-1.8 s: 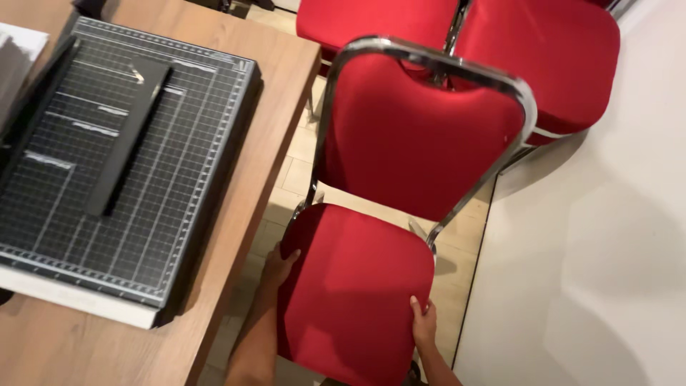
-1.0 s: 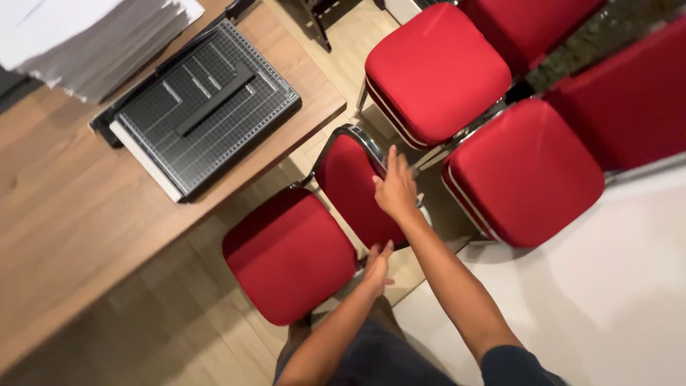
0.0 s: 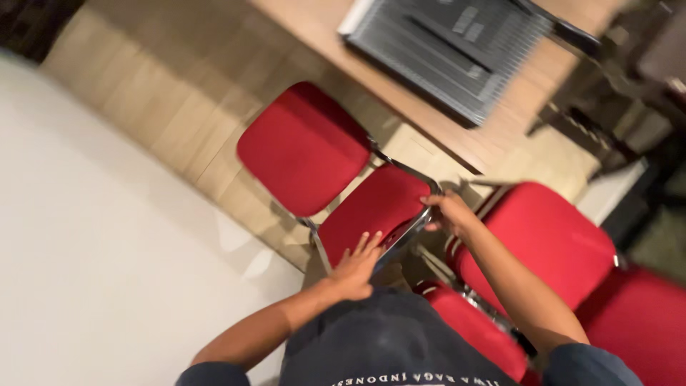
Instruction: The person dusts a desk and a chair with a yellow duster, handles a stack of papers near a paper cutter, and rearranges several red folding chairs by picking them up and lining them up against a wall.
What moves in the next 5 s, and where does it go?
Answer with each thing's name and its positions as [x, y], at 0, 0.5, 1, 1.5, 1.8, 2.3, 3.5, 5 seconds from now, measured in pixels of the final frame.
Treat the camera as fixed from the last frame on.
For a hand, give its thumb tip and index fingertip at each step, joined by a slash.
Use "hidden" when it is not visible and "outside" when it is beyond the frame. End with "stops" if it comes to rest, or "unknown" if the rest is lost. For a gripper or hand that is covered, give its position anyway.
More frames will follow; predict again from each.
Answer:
red padded chair with chrome frame: [334, 182] [299, 189] [277, 177] [200, 103] [138, 28] outside outside hidden
left hand: [365, 286]/[381, 247] [288, 261]/[287, 249] [253, 225]/[251, 236] [173, 145]/[170, 157] [104, 78]/[112, 90] outside outside [515, 370]/[515, 369]
right hand: [427, 198]/[431, 196] [365, 201]/[357, 207] [352, 196]/[343, 203] [281, 124]/[275, 127] [229, 60]/[222, 64] [119, 3]/[115, 0] outside/[104, 4] outside

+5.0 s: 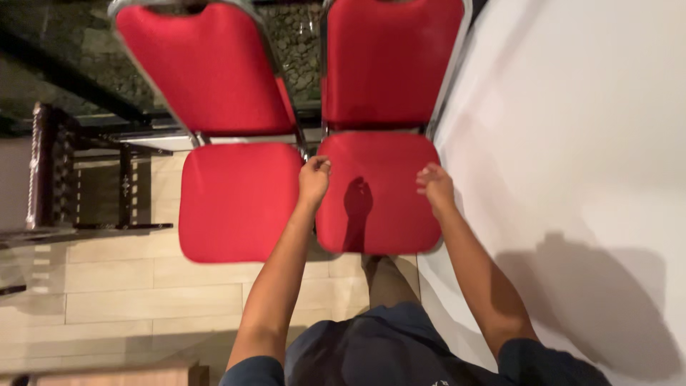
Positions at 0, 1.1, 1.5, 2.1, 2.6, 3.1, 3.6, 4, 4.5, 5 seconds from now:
red padded chair with chrome frame: [383, 145] [385, 140] [384, 145] [390, 151] [397, 221] [381, 321] [392, 270] [393, 234] [390, 218] [337, 256]
left hand: [329, 162]/[329, 158] [342, 91]/[320, 89] [336, 100]/[310, 96] [330, 84]/[298, 82] [284, 111]/[238, 107] [261, 246]/[210, 228] [317, 311]/[285, 292] [321, 301]/[300, 282] [326, 291]/[312, 284] [251, 353]/[246, 339]
right hand: [425, 171]/[426, 162] [432, 92]/[454, 78] [438, 93]/[463, 81] [454, 81]/[489, 65] [529, 85]/[602, 58] [500, 199]/[565, 183] [529, 192]/[607, 167] [452, 259]/[478, 234] [485, 252]/[474, 247] [468, 274]/[448, 258]

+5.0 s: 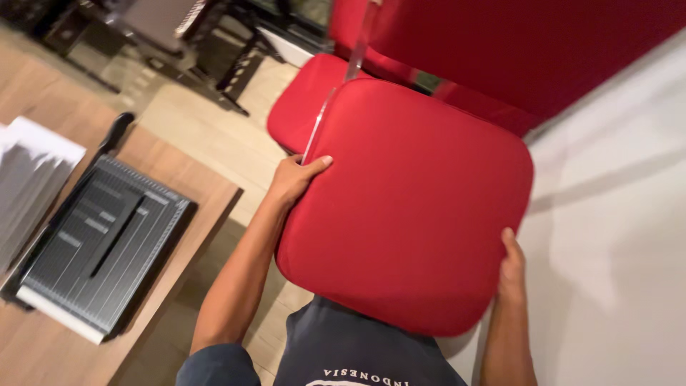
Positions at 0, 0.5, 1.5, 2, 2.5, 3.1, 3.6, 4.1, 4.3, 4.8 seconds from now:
red padded chair with chrome frame: [418, 150] [390, 119] [336, 257] [325, 326] [306, 310] [297, 292] [275, 304] [270, 302] [271, 307] [270, 300]
left hand: [328, 159]/[317, 161] [295, 201]/[276, 184] [229, 321]/[213, 285] [221, 384]/[217, 337] [235, 333]/[232, 312] [238, 311]/[239, 297] outside/[243, 363] [322, 295]/[305, 272] [345, 285]/[303, 258] [335, 247]/[294, 242]
right hand: [508, 230]/[492, 220] [522, 120]/[507, 122] [441, 314]/[436, 318] outside [337, 374]/[343, 368] [323, 353]/[326, 350] [337, 287]/[367, 283] [284, 235]/[303, 232] [282, 237]/[301, 232] [264, 231]/[276, 216]

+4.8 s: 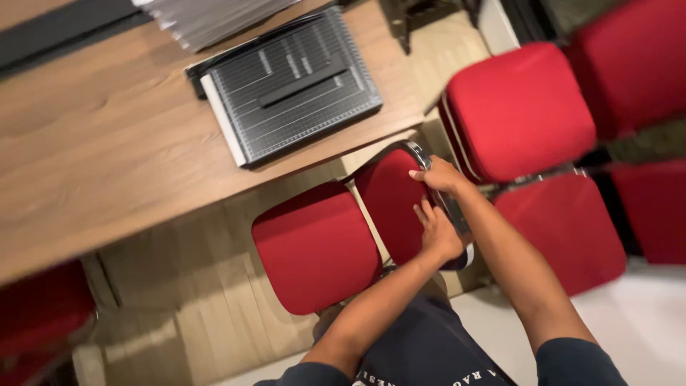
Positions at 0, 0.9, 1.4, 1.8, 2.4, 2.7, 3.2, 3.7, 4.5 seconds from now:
red padded chair with chrome frame: [354, 227] [304, 295] [232, 310] [207, 303] [163, 285] [149, 279] [141, 284] [131, 287] [158, 255]
left hand: [475, 236]/[435, 202] outside/[356, 361] outside outside [110, 375]/[88, 384] [89, 355]/[69, 360] [82, 364]/[64, 370] [63, 379]/outside [435, 267]/[441, 248]
right hand: [411, 173]/[424, 167] [354, 275]/[356, 281] [269, 335]/[270, 340] [238, 331]/[240, 337] [190, 309]/[191, 313] [162, 305]/[165, 309] [158, 311]/[162, 315] [171, 318]/[181, 320] [460, 274]/[456, 270]

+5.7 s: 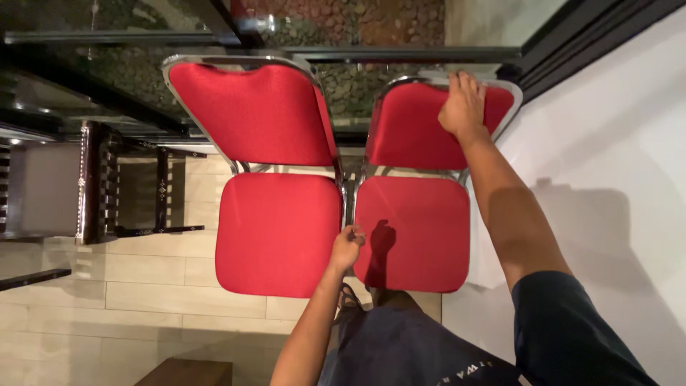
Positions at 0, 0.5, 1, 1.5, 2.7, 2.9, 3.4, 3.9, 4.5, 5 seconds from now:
red padded chair with chrome frame: [420, 188] [419, 184] [414, 229] [441, 304] outside outside outside outside outside outside
left hand: [361, 237]/[361, 226] [362, 233]/[361, 223] [389, 183]/[376, 145] [430, 285]/[429, 254] outside outside outside outside outside outside
right hand: [447, 103]/[451, 71] [445, 104]/[450, 78] [455, 146]/[456, 135] [407, 286]/[415, 282] outside outside outside outside outside outside

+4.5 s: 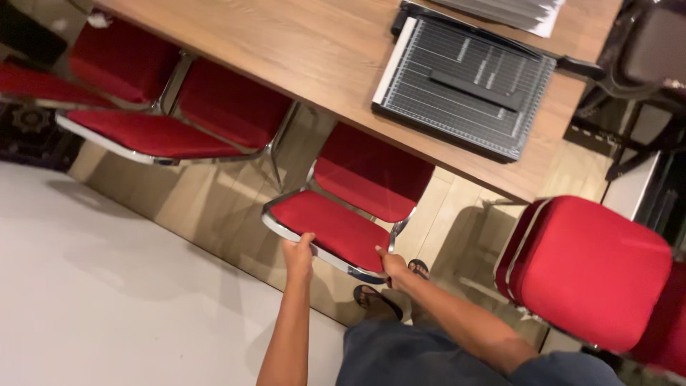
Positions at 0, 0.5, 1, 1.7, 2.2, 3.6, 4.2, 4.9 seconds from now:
red padded chair with chrome frame: [354, 202] [341, 202] [346, 192] [318, 182] stops
red padded chair with chrome frame: [606, 277] [606, 277] [606, 277] [606, 277] [609, 302] [565, 309] [616, 298] outside
left hand: [313, 233]/[305, 225] [301, 248]/[286, 236] [328, 232]/[307, 218] [490, 280]/[477, 271] [549, 262]/[523, 254] [614, 225]/[591, 215] [685, 204]/[647, 191] outside
right hand: [378, 244]/[378, 262] [367, 255]/[360, 266] [378, 233]/[374, 247] outside outside [591, 334]/[580, 335] [654, 351]/[636, 359] outside

